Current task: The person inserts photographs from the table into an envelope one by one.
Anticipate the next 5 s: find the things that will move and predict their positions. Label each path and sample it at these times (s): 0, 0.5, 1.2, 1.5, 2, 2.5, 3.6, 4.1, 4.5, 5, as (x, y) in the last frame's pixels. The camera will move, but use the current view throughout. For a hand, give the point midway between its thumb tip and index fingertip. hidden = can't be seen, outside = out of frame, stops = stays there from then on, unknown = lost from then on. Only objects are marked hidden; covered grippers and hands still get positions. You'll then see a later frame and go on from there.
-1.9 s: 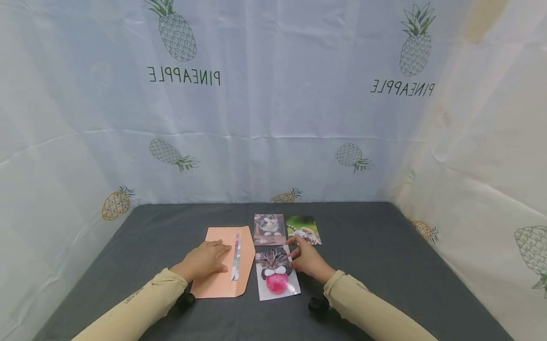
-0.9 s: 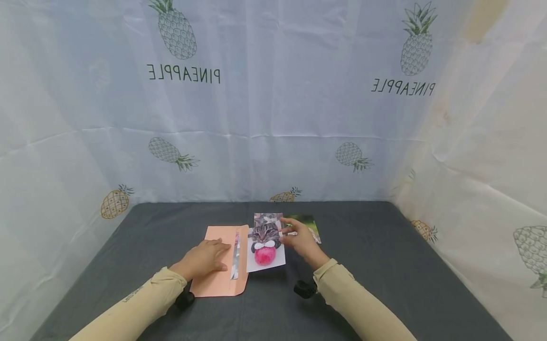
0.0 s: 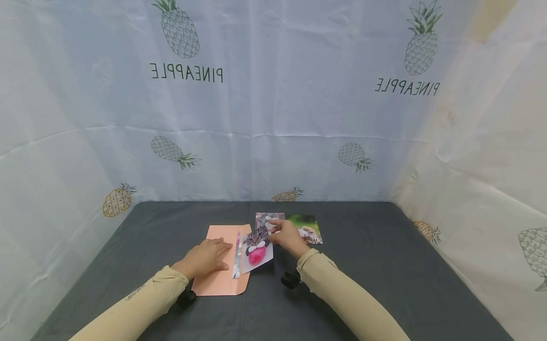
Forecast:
photo of cat with pink ball: (256, 250) (253, 252) (253, 253) (252, 256) (249, 258) (249, 259) (244, 259) (242, 260) stops
right hand: (267, 232) (265, 234) (264, 236) (261, 238) (258, 243) (261, 254) (249, 257) (246, 260) (243, 261) (242, 262)

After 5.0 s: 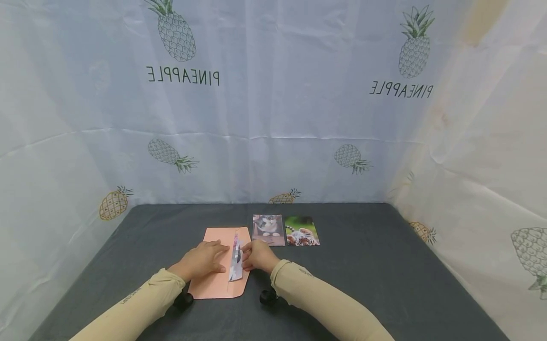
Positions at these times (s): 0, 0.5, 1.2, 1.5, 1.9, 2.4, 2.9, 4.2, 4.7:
right hand: (239, 264) (238, 264) (237, 265) (238, 265) (238, 265) (241, 254) (295, 222) (312, 233) (312, 230)

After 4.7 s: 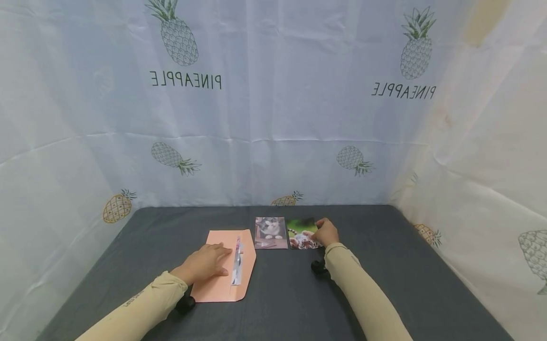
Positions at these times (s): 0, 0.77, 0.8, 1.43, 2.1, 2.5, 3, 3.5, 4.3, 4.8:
green photo of tiger cub: (303, 233) (302, 225) (302, 225) (276, 239) (264, 252) (259, 250) (258, 255) (253, 258) (249, 261) (246, 262)
right hand: (315, 233) (313, 225) (313, 225) (288, 237) (271, 247) (266, 245) (264, 250) (258, 254) (256, 257) (250, 261)

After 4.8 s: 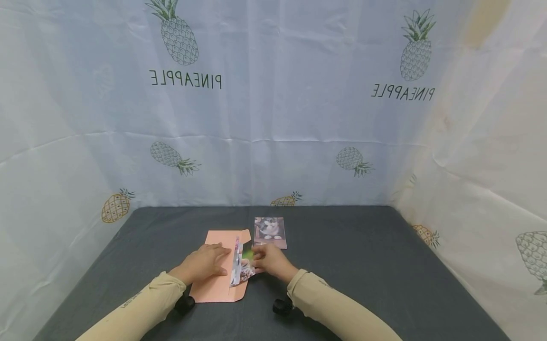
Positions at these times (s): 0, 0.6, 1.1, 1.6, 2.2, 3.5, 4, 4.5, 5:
right hand: (249, 262) (245, 264) (243, 266) (242, 266) (240, 268) (238, 269) (238, 269) (247, 250) (280, 233)

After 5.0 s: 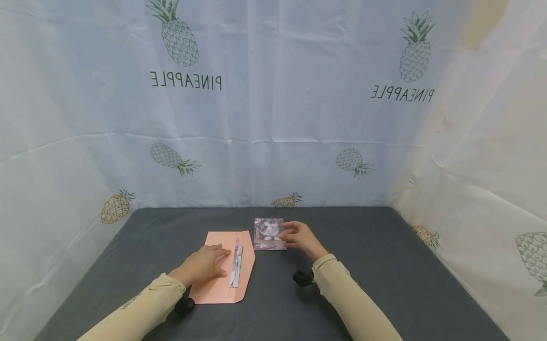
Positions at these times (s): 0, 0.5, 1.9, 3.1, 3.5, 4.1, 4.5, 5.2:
mauve photo of gray and white pet: (270, 234) (270, 234) (270, 234) (273, 243) (264, 251) (260, 251) stops
right hand: (279, 234) (283, 232) (278, 238) (284, 243) (274, 251) (269, 250) stops

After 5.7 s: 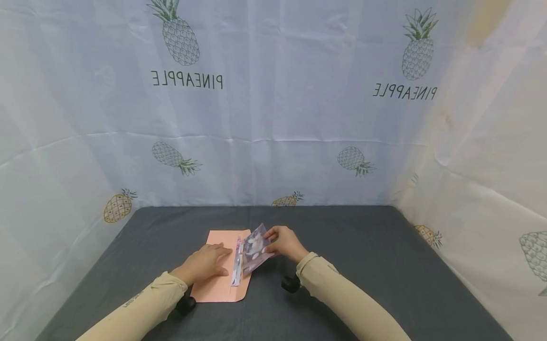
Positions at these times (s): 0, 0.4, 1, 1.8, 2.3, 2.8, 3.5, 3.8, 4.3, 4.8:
mauve photo of gray and white pet: (256, 250) (254, 252) (250, 258) (248, 260) (245, 261) (244, 262) (240, 263) stops
right hand: (264, 248) (262, 251) (257, 256) (254, 258) (250, 258) (247, 261) (243, 265) stops

